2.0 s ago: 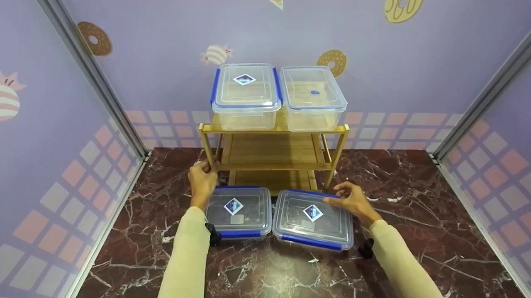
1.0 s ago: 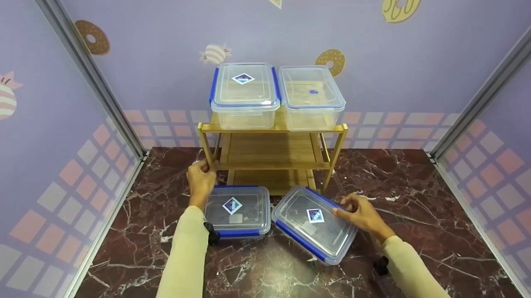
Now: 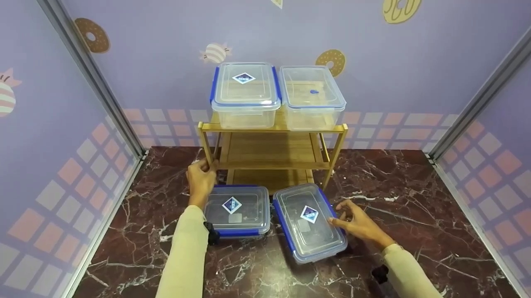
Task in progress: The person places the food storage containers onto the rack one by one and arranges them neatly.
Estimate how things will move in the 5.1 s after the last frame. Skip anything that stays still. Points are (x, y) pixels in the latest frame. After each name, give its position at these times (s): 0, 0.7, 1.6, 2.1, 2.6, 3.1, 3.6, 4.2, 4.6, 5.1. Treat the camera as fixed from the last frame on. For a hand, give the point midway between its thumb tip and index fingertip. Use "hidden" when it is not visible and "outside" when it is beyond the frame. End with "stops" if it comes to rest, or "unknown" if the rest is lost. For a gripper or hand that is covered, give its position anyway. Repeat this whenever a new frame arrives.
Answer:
clear food container with blue latches: (309, 223) (302, 219) (302, 219) (300, 219) (307, 217) (307, 218) (291, 203) (269, 190) (264, 182) (260, 172)
right hand: (330, 212) (321, 210) (314, 205) (312, 207) (321, 205) (323, 206) (309, 192) (287, 179) (281, 170) (277, 162)

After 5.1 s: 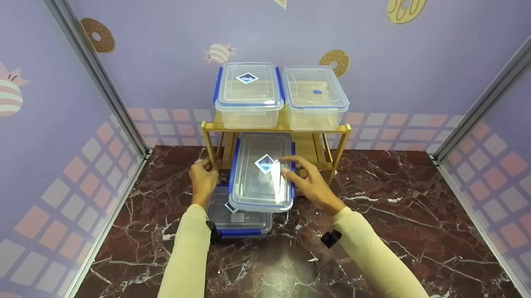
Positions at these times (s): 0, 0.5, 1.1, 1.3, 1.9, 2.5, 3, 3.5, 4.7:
clear food container with blue latches: (263, 171) (262, 166) (262, 163) (259, 160) (256, 154) (254, 151) (254, 149) stops
right hand: (279, 162) (277, 154) (275, 165) (272, 165) (268, 165) (263, 161) stops

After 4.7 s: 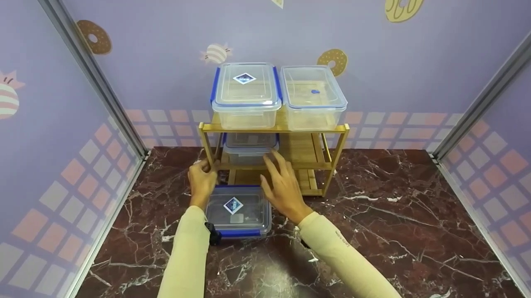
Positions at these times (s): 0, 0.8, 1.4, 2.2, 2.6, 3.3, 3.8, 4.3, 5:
clear food container with blue latches: (237, 211) (237, 211) (238, 211) (239, 214) (242, 217) (261, 220) (275, 223) stops
right hand: (260, 162) (258, 178) (253, 183) (257, 190) (264, 196) (288, 205) (303, 211) (291, 203) (288, 202)

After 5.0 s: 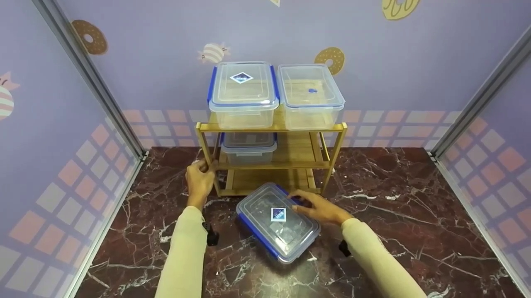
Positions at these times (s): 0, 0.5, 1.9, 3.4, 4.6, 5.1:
clear food container with blue latches: (278, 222) (287, 222) (306, 221) (305, 178) (307, 169) (307, 166)
right hand: (287, 201) (297, 204) (321, 213) (323, 171) (322, 176) (320, 171)

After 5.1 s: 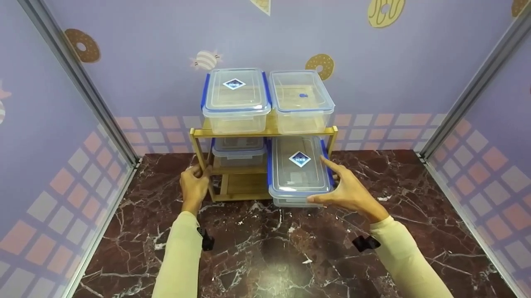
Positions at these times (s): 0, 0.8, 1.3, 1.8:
clear food container with blue latches: (300, 169) (297, 157) (296, 152) (296, 150)
right hand: (313, 174) (301, 168) (298, 158) (296, 156)

